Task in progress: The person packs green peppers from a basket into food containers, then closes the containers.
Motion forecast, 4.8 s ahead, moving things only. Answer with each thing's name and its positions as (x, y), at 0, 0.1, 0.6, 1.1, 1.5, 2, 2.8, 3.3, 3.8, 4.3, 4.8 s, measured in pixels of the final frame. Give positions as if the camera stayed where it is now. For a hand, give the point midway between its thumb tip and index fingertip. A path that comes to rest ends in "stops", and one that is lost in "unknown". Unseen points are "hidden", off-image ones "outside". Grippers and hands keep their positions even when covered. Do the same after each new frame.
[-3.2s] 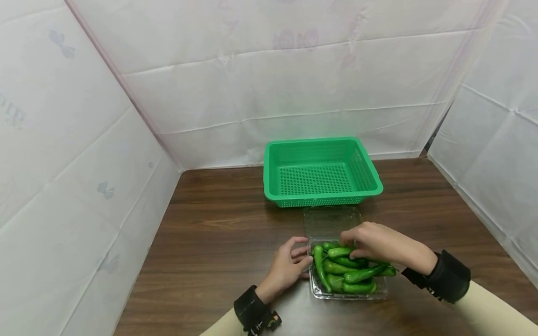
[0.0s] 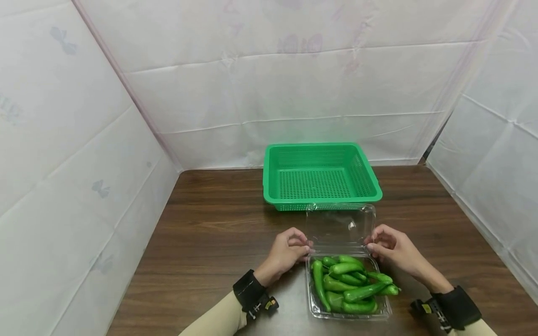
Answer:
clear plastic clamshell container of green peppers: (347, 274) (346, 271) (343, 261) (338, 266) (338, 266) (336, 253) (337, 247) stops
left hand: (302, 247) (302, 245) (300, 237) (298, 227) (299, 226) (299, 224) (302, 234) (301, 244) stops
right hand: (365, 245) (365, 244) (368, 242) (366, 238) (366, 241) (365, 235) (365, 241) (363, 248) stops

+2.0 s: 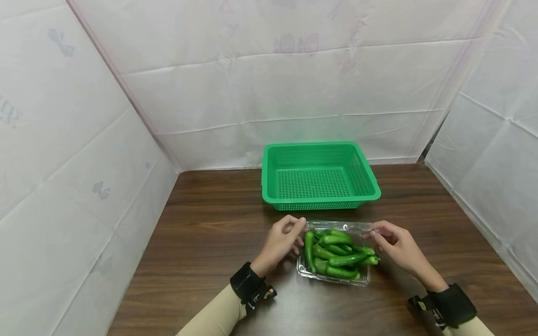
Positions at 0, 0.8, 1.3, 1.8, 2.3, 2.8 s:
left hand: (298, 224) (301, 234) (300, 243) stops
right hand: (364, 234) (364, 240) (362, 247) stops

